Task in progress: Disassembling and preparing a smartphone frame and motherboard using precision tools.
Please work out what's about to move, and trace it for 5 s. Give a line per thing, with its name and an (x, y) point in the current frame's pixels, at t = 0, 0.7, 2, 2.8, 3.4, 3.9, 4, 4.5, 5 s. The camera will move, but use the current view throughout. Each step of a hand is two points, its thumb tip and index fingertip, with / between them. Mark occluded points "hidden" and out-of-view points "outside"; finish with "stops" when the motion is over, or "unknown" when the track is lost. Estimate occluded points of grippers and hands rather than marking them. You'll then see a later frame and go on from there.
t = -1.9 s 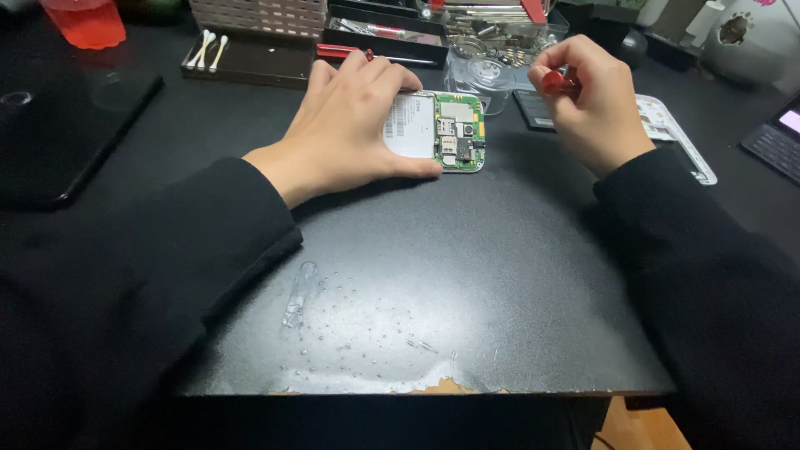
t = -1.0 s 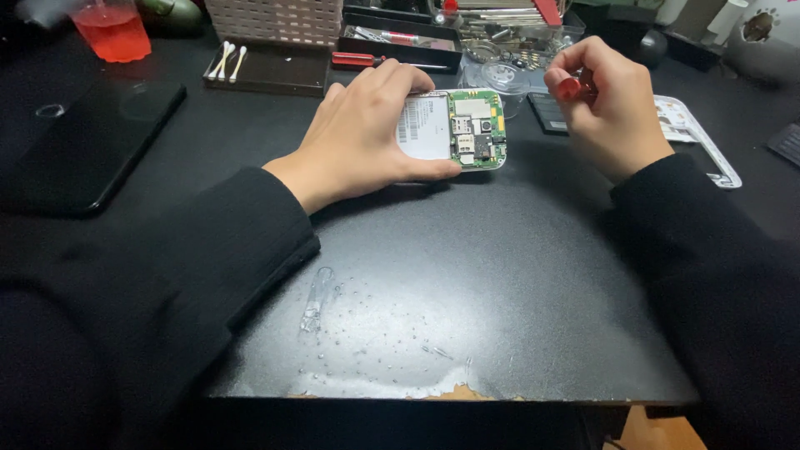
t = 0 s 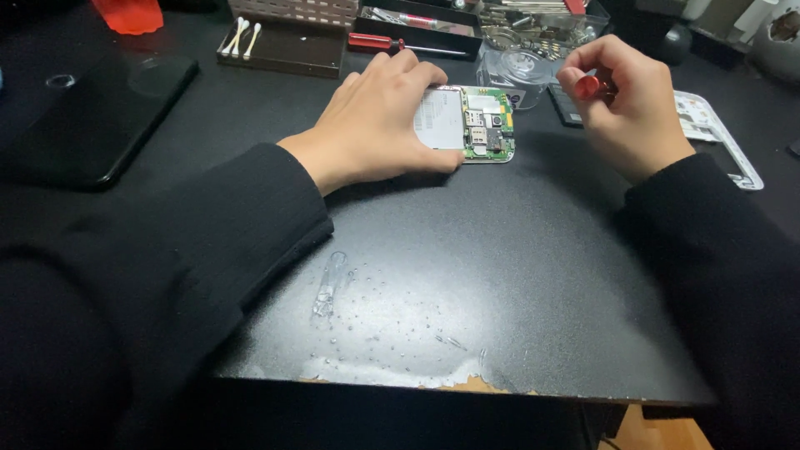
opened smartphone with green motherboard: (448, 124) (439, 79) (436, 75) (442, 175) (445, 162) (443, 160) (443, 160) (442, 160) (452, 163)
red metal precision screwdriver: (595, 87) (597, 88) (591, 89) (570, 92) (561, 137) (551, 151) (547, 151) (558, 149) (621, 63)
left hand: (457, 163)/(445, 89) (425, 69)/(414, 74) (428, 71)/(410, 51) (456, 148)/(456, 153) (461, 198)/(450, 140) (459, 198)/(448, 142) (458, 199)/(447, 141) (459, 196)/(448, 140) (481, 197)/(479, 128)
right hand: (563, 73)/(568, 81) (562, 68)/(570, 79) (562, 70)/(564, 77) (524, 95)/(529, 110) (518, 140)/(522, 150) (509, 158)/(514, 158) (508, 155)/(517, 158) (518, 144)/(514, 156) (574, 72)/(570, 87)

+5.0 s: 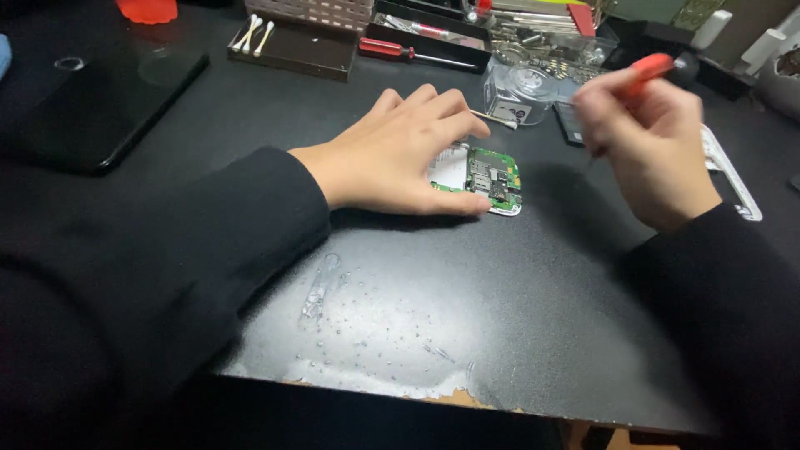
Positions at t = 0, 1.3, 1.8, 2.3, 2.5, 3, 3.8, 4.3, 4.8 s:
red metal precision screwdriver: (631, 87) (558, 155) (556, 167) (554, 183) (557, 184) (625, 102) (603, 113) (589, 108) (577, 88)
left hand: (485, 209)/(487, 141) (486, 215)/(481, 147) (487, 212)/(480, 147) (486, 212)/(481, 145) (488, 212)/(481, 144) (489, 207)/(503, 156) (489, 207)/(493, 163) stops
right hand: (585, 93)/(580, 107) (511, 173)/(517, 176) (506, 177)/(517, 175) (508, 171)/(524, 181) (515, 166)/(518, 178) (687, 54)/(625, 76) (641, 72)/(603, 101) (595, 69)/(585, 89) (558, 56)/(607, 21)

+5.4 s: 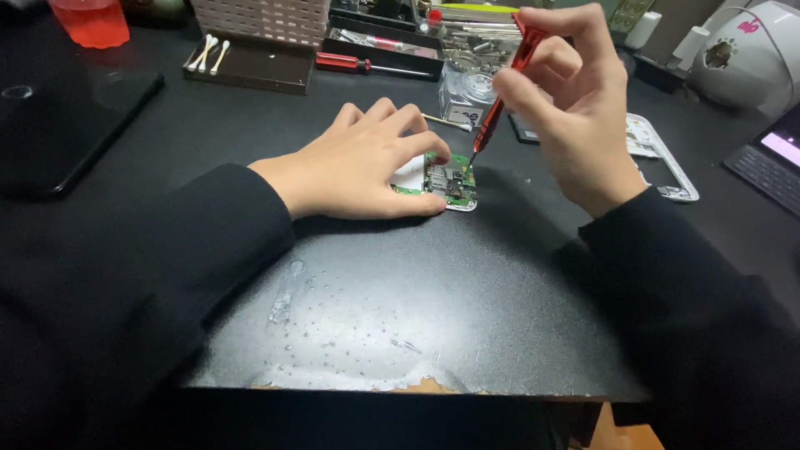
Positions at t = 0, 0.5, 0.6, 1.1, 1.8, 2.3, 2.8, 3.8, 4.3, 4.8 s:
right hand: (497, 74)/(525, 33) (499, 85)/(513, 23) (484, 83)/(515, 28) (487, 78)/(513, 26) (487, 81)/(525, 31) (481, 89)/(524, 29) (496, 76)/(515, 28) (481, 85)/(521, 27) (489, 90)/(531, 34) (494, 89)/(538, 38)

